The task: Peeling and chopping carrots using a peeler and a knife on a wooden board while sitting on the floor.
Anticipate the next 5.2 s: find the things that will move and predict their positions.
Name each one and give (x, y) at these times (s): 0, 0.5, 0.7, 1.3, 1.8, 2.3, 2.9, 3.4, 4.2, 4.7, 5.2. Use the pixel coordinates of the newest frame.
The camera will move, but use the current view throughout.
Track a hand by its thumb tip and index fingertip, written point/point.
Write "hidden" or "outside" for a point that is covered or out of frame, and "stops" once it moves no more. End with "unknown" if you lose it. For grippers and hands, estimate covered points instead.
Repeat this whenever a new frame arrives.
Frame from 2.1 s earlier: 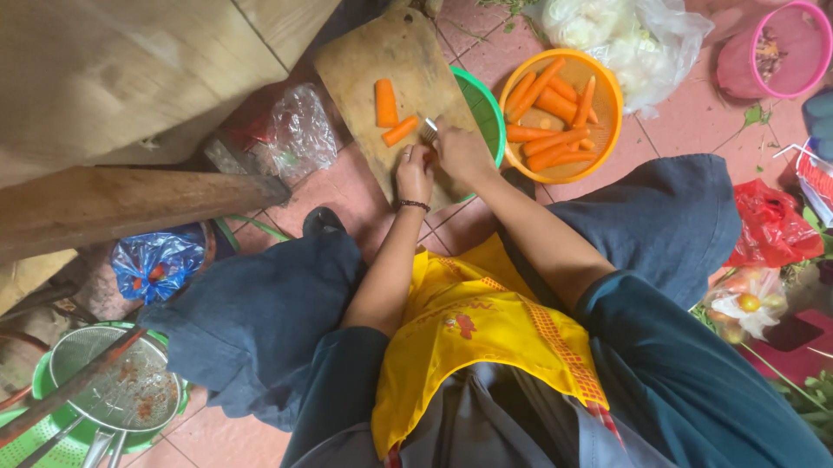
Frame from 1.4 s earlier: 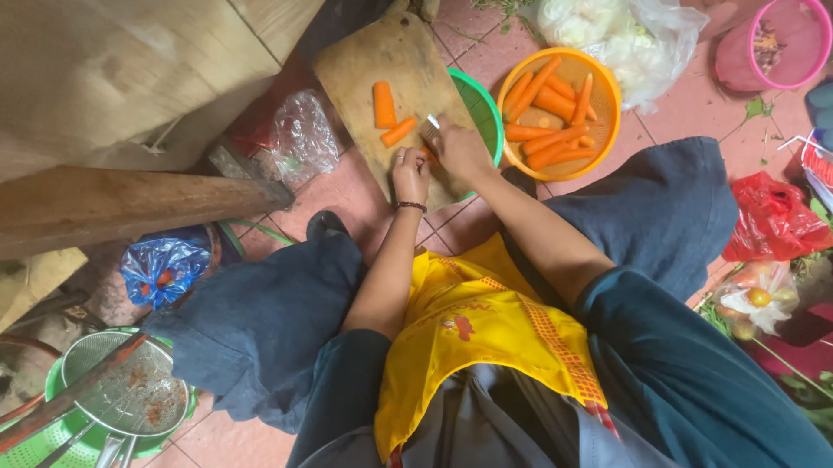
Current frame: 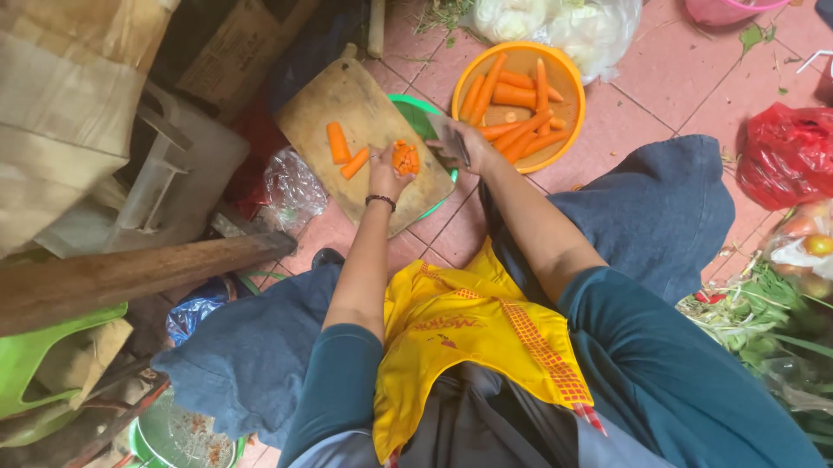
metal crinkle-cut knife: (445, 138) (455, 122) (457, 119) (432, 137) (392, 150) (378, 165) (371, 174) (367, 177) (359, 171) (358, 178) (363, 161)
thin carrot piece: (354, 162) (354, 162) (356, 165) (361, 150) (388, 193) (382, 186) (374, 196) (373, 200) (359, 187) (358, 191) (361, 196)
handful of chopped carrot: (405, 159) (423, 146) (424, 147) hidden hidden hidden hidden hidden hidden hidden hidden
left hand: (414, 178)/(391, 142) (423, 157)/(406, 130) (394, 155)/(382, 145) (376, 158)/(363, 145) (377, 196)/(371, 184) (382, 182)/(372, 175) (379, 187)/(369, 183) (383, 190)/(373, 185) (375, 185)/(363, 177) (373, 188)/(360, 183) (364, 199)/(344, 193)
right hand: (449, 119)/(432, 121) (464, 103)/(449, 112) (468, 102)/(453, 111) (431, 129)/(441, 120) (397, 157)/(399, 137) (386, 176)/(385, 160) (379, 184)/(376, 166) (379, 189)/(376, 174) (371, 180)/(370, 166) (368, 186)/(367, 172) (370, 171)/(374, 157)

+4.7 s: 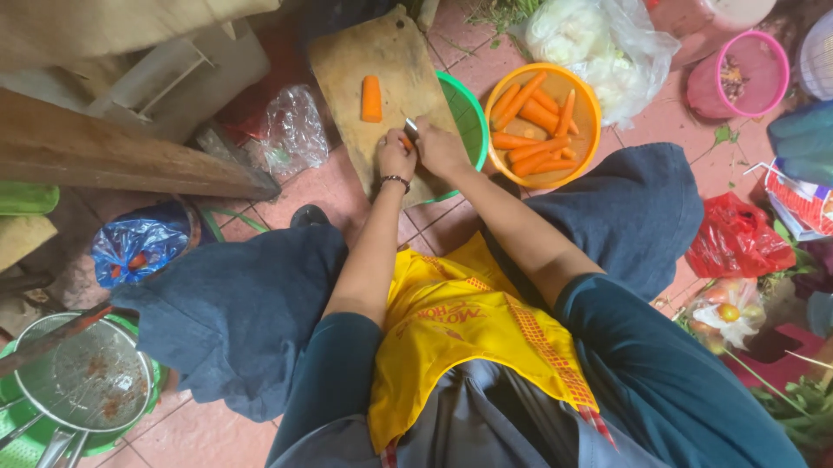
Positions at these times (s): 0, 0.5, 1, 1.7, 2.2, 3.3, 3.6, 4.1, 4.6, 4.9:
metal crinkle-cut knife: (411, 129) (425, 114) (427, 131) (411, 135) (420, 134) (446, 153) (441, 133) (432, 138) (427, 134) (430, 132)
thin carrot piece: (406, 142) (411, 147) (416, 152) (414, 152) (412, 152) (422, 165) (430, 153) stops
left hand: (413, 146)/(403, 135) (402, 153)/(385, 138) (416, 149)/(406, 140) (409, 152)/(409, 146) (412, 155)/(408, 149) (408, 164)/(419, 150) (415, 169)/(415, 150) (422, 171)/(422, 152) (421, 166)/(426, 148) (420, 168)/(422, 156)
right hand: (418, 141)/(423, 126) (428, 128)/(436, 114) (427, 146)/(433, 128) (423, 149)/(423, 136) (424, 144)/(432, 126) (447, 159)/(449, 142) (443, 146)/(452, 132) (440, 151)/(443, 139) stops

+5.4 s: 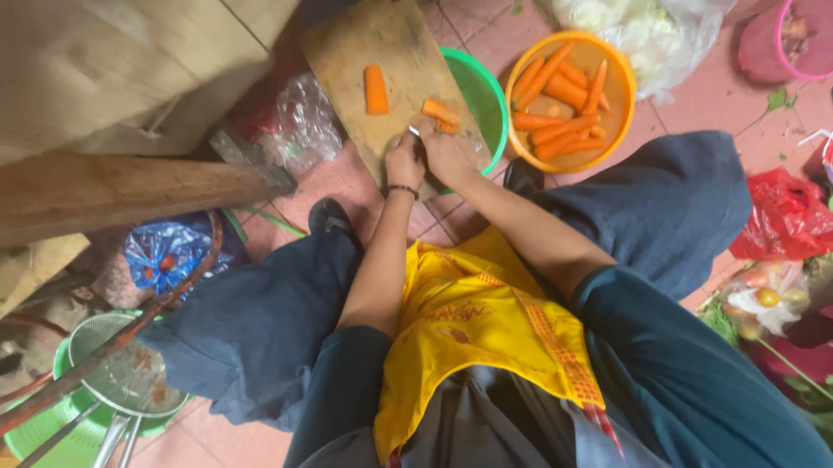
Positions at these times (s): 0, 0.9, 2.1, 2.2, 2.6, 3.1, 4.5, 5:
metal crinkle-cut knife: (415, 134) (430, 126) (433, 130) (427, 127) (415, 131) (427, 133) (420, 142) (423, 140)
wooden cutting board: (394, 100) (387, 111) (389, 118) stops
thin carrot piece: (440, 113) (440, 113) (425, 151) (423, 149) (423, 152) (423, 155) (419, 163) (423, 163)
left hand: (418, 151)/(417, 143) (388, 168)/(351, 150) (417, 152)/(407, 137) (418, 152)/(410, 137) (418, 152)/(414, 142) (420, 153)/(413, 140) (417, 169)/(419, 153) (416, 168)/(418, 155)
right hand: (430, 143)/(430, 133) (436, 133)/(443, 118) (440, 140)/(446, 128) (434, 141)/(441, 128) (428, 141)/(430, 130) (428, 143)/(439, 123) (430, 155)/(432, 141) (430, 155)/(434, 141)

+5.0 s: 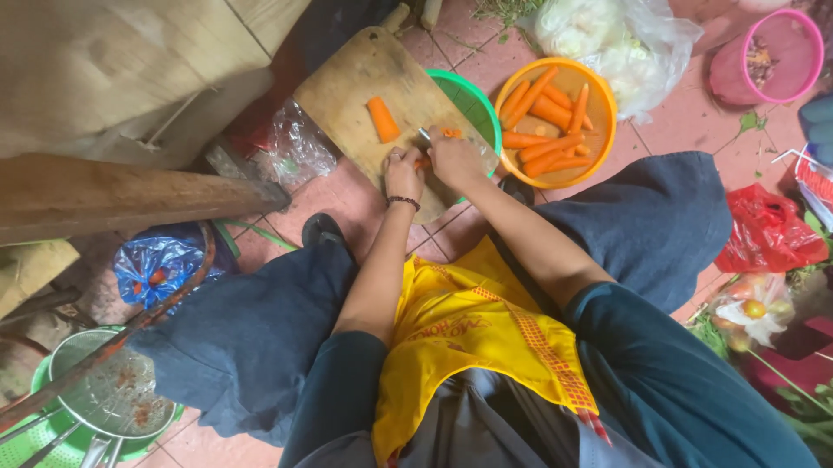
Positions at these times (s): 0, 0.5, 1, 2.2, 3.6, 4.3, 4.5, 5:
metal crinkle-cut knife: (424, 138) (417, 137) (421, 134) (489, 94) (452, 110) (421, 126) (420, 127) (414, 129)
wooden cutting board: (393, 122) (393, 122) (393, 122) (401, 94) (387, 128) stops
thick carrot piece: (383, 120) (383, 120) (383, 120) (383, 120) (431, 139) (410, 145) (400, 150) (398, 151)
thin carrot piece: (422, 162) (446, 123) (446, 123) (446, 123) hidden hidden hidden hidden
left hand: (416, 166)/(418, 152) (411, 151)/(415, 147) (416, 153)/(413, 145) (409, 138)/(389, 127) (408, 148)/(413, 126) (418, 147)/(410, 134) (420, 150)/(411, 137) (422, 154)/(412, 140)
right hand: (431, 153)/(434, 139) (428, 150)/(430, 140) (429, 150)/(430, 131) (486, 111)/(494, 99) (455, 129)/(462, 107) (426, 137)/(433, 121) (426, 140)/(431, 124) (423, 144)/(426, 128)

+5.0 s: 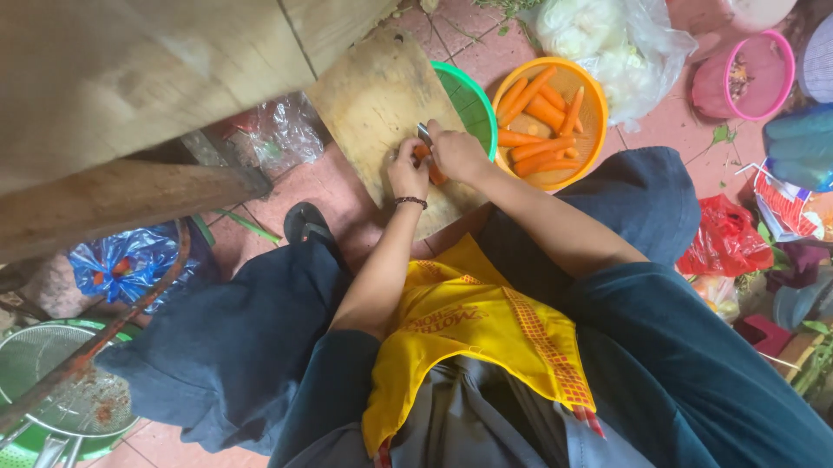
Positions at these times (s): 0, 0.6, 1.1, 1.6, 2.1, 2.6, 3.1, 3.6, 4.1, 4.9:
metal crinkle-cut knife: (424, 134) (423, 140) (421, 136) (446, 142) (429, 132) (422, 134) (430, 133) (453, 137) (439, 131) (434, 137)
right hand: (433, 149)/(437, 133) (430, 151)/(437, 143) (429, 151)/(434, 139) (443, 140)/(453, 130) (434, 141)/(444, 126) (431, 143)/(436, 133) (439, 147)/(441, 131) (450, 134)/(459, 119) (442, 140)/(451, 127) (442, 146)/(447, 138)

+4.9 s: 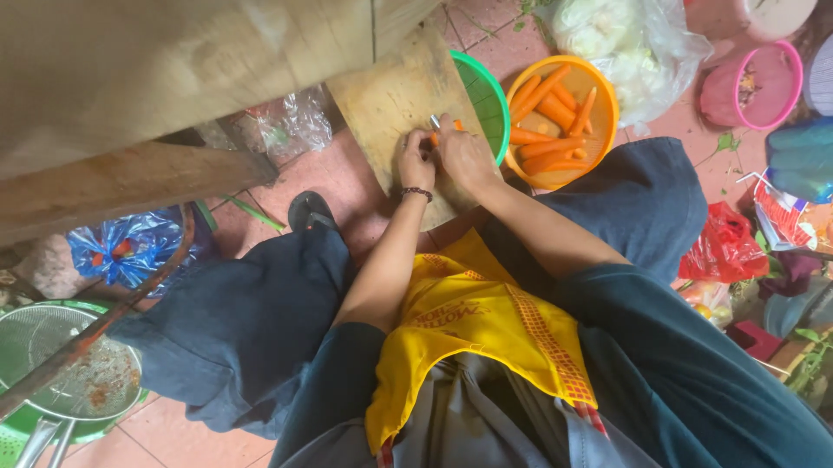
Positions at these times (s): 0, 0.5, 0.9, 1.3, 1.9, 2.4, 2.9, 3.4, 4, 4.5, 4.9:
metal crinkle-cut knife: (435, 125) (434, 119) (442, 120) (443, 137) (465, 126) (464, 126) (457, 129) (452, 131) (454, 133) (442, 135) (441, 137)
thick carrot piece: (435, 140) (427, 132) (432, 145) (407, 154) (433, 146) (434, 183) (441, 156) (447, 165) (441, 159) (434, 157) (434, 157)
bunch of carrot sticks: hidden hidden hidden hidden (446, 138) (426, 137) (418, 119) stops
left hand: (434, 151)/(431, 133) (428, 138)/(423, 122) (436, 141)/(424, 124) (413, 141)/(402, 133) (421, 155)/(411, 144) (434, 157)/(432, 149) (438, 155)/(433, 139) (440, 157)/(441, 144) (439, 152)/(437, 142) (428, 154)/(428, 145) (434, 160)/(436, 149)
right hand: (442, 135)/(448, 128) (435, 128)/(444, 117) (440, 130)/(449, 118) (445, 134)/(456, 123) (466, 133)/(476, 123) (469, 129)/(478, 118) (456, 146)/(467, 129) (457, 147)/(463, 129) (455, 150)/(463, 133) (448, 150)/(456, 135) (452, 154)/(453, 145)

